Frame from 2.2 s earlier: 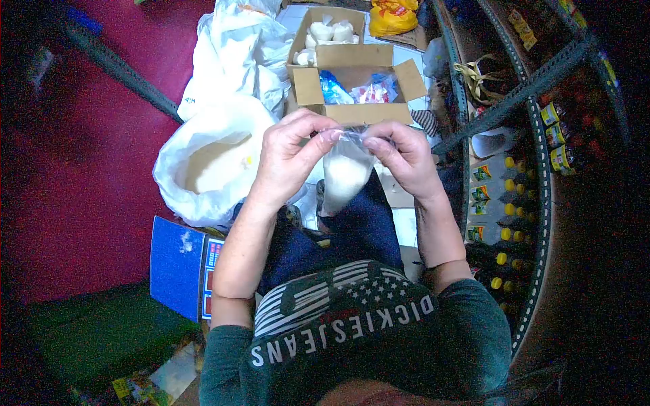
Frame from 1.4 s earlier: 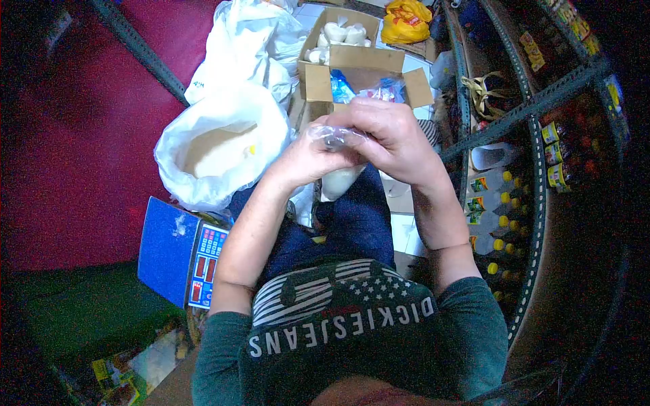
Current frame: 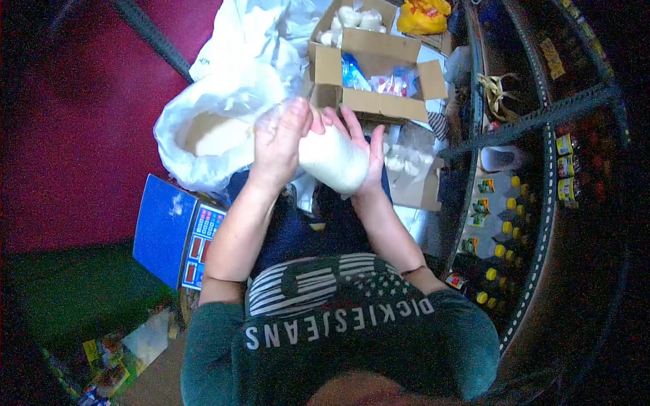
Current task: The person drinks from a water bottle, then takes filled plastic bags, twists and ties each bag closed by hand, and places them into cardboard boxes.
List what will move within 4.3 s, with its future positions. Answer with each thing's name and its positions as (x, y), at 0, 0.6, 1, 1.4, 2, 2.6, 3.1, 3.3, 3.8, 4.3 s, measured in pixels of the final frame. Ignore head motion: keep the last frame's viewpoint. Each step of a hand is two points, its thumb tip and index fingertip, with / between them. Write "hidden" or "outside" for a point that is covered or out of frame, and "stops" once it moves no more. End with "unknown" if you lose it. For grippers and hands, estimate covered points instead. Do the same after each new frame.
clear plastic bag of white granules: (333, 160) (341, 158) (361, 169) (372, 168) (370, 165) (367, 166) (364, 166) (372, 167) (354, 172) (340, 187)
left hand: (298, 98)/(313, 128) (325, 109)/(333, 133) (370, 148)/(370, 149) (388, 164)/(388, 151) (392, 169)/(392, 137) (389, 155)/(392, 148) (376, 152)/(378, 146) (387, 155)/(386, 147) (359, 155)/(364, 155) (296, 140)/(317, 142)
right hand: (388, 126)/(341, 108) (393, 131)/(355, 115) (409, 150)/(410, 113) (384, 149)/(385, 138) (381, 137)/(380, 132) (400, 128)/(392, 125) (404, 120)/(395, 115) (399, 119)/(390, 110) (408, 118)/(402, 113) (398, 132)/(353, 126)

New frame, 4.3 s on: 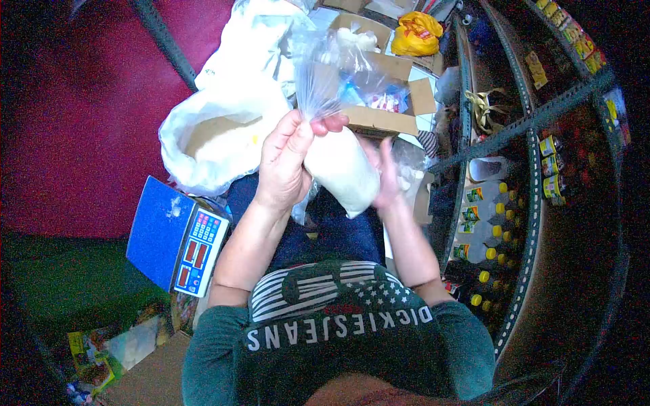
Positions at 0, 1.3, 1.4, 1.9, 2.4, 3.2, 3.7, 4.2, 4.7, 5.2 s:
clear plastic bag of white granules: (341, 168) (356, 186) (352, 178) (359, 179) (438, 112) (365, 167) (358, 163) (371, 160) (376, 170) (370, 175)
left hand: (306, 127)/(323, 130) (369, 193)/(374, 186) (374, 207)/(380, 198) (366, 185)/(369, 179) (422, 123)/(428, 113) (367, 160)/(369, 155) (351, 154)/(351, 143) (365, 159)/(368, 159) (380, 162)/(383, 166) (376, 164)/(371, 166)
right hand: (390, 137)/(350, 132) (408, 180)/(373, 212) (398, 190)/(368, 219) (399, 178)/(401, 175) (398, 172)/(388, 185) (375, 160)/(375, 159) (358, 165)/(360, 156) (374, 165)/(378, 159) (383, 175)/(387, 160) (378, 178)/(383, 185)

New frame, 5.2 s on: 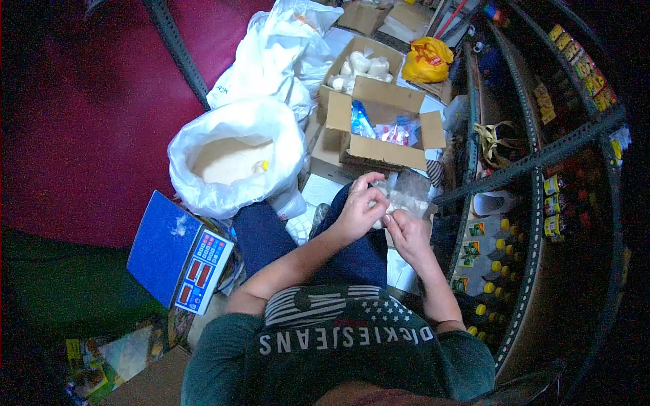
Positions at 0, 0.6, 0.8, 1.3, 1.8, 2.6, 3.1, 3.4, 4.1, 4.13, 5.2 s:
clear plastic bag of white granules: (380, 216) (386, 217) (386, 219) (385, 202) (446, 41) (375, 77) (372, 82) (372, 82) hidden hidden hidden
left hand: (386, 204)/(381, 206) (390, 216)/(391, 211) (390, 222)/(391, 216) (366, 212)/(369, 191) (293, 236)/(293, 227) (288, 228)/(288, 220) (288, 225)/(288, 218) (289, 227)/(289, 221) (292, 237)/(292, 232) (293, 238)/(293, 233) (322, 230)/(320, 223)
right hand: (387, 219)/(391, 225) (401, 207)/(398, 219) (405, 210)/(402, 221) (422, 183)/(418, 200) (499, 41)/(491, 47) (387, 75)/(391, 78) (390, 62)/(394, 63) (413, 122)/(412, 119) (342, 226)/(342, 214) (342, 226)/(342, 215) (350, 227)/(351, 220)

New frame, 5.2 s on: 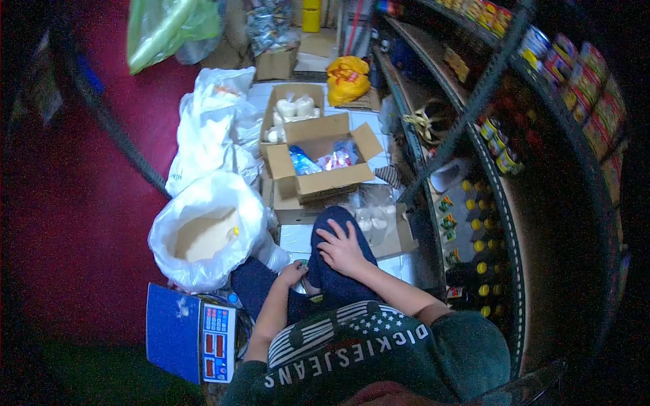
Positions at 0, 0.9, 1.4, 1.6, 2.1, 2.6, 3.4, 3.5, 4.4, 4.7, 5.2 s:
clear plastic bag of white granules: hidden hidden (384, 208) (384, 208) (384, 208) (384, 208) (384, 208) (382, 208) (372, 195) (336, 223) (314, 230)
left hand: (308, 269)/(304, 263) (278, 246)/(273, 231) (270, 339)/(298, 270) (266, 347)/(292, 270) (261, 363)/(281, 269) (274, 352)/(285, 237) (269, 277)/(262, 267) (267, 277)/(261, 268) (358, 211)/(353, 188) (338, 206)/(337, 202) (330, 222)/(324, 189)
right hand: (325, 254)/(323, 247) (308, 263)/(305, 255) (313, 252)/(312, 247) (312, 252)/(310, 248) (312, 250)/(311, 246) (313, 250)/(310, 245) (382, 218)/(391, 207) (380, 216)/(388, 206) (392, 199)/(393, 195) (357, 212)/(358, 206) (335, 216)/(330, 213)

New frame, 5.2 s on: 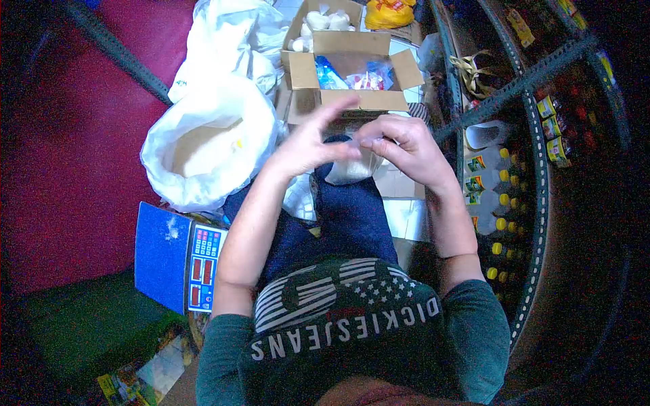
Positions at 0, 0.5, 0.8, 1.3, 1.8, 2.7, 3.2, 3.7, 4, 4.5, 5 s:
clear plastic bag of white granules: (351, 164) (346, 147) (351, 152) (331, 140) (346, 148) (357, 140) (353, 135) (351, 149) (353, 149) (352, 146) (353, 141)
left hand: (359, 150)/(357, 106) (334, 101)/(335, 129) (350, 106)/(352, 130) (296, 72)/(314, 107) (334, 110)/(334, 126) (373, 165)/(367, 127) (374, 142)/(373, 119) (360, 137)/(364, 139) (364, 140)/(361, 134) (347, 141)/(356, 144) (324, 125)/(335, 129)
right hand: (368, 144)/(362, 138) (402, 98)/(390, 89) (376, 131)/(346, 120) (382, 132)/(340, 115) (372, 132)/(334, 118) (367, 126)/(367, 121) (345, 130)/(343, 124) (383, 96)/(380, 94) (356, 119)/(350, 114) (383, 102)/(381, 100) (383, 118)/(341, 120)

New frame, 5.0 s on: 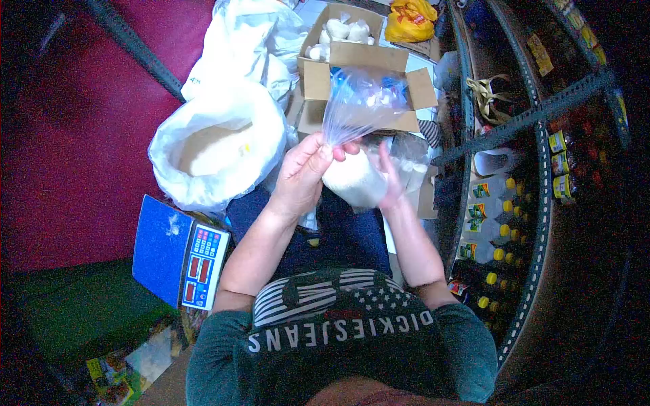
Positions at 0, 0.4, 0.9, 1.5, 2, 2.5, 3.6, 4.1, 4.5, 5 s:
clear plastic bag of white granules: (352, 178) (337, 168) (336, 167) (346, 184) (352, 184) (454, 144) (354, 160) (353, 157) (362, 160) (360, 157)
left hand: (328, 152)/(339, 156) (296, 128)/(305, 134) (304, 129)/(313, 134) (368, 195)/(374, 182) (361, 185)/(362, 180) (427, 177)/(434, 163) (345, 152)/(351, 149) (353, 148)/(354, 147) (367, 158)/(367, 156) (364, 154)/(361, 152)
right hand: (391, 141)/(349, 139) (370, 194)/(368, 148) (374, 179)/(368, 160) (384, 179)/(359, 211) (407, 179)/(401, 173) (386, 197)/(377, 199) (352, 162)/(354, 155) (363, 151)/(366, 147) (374, 159)/(374, 154) (372, 157)/(374, 151)

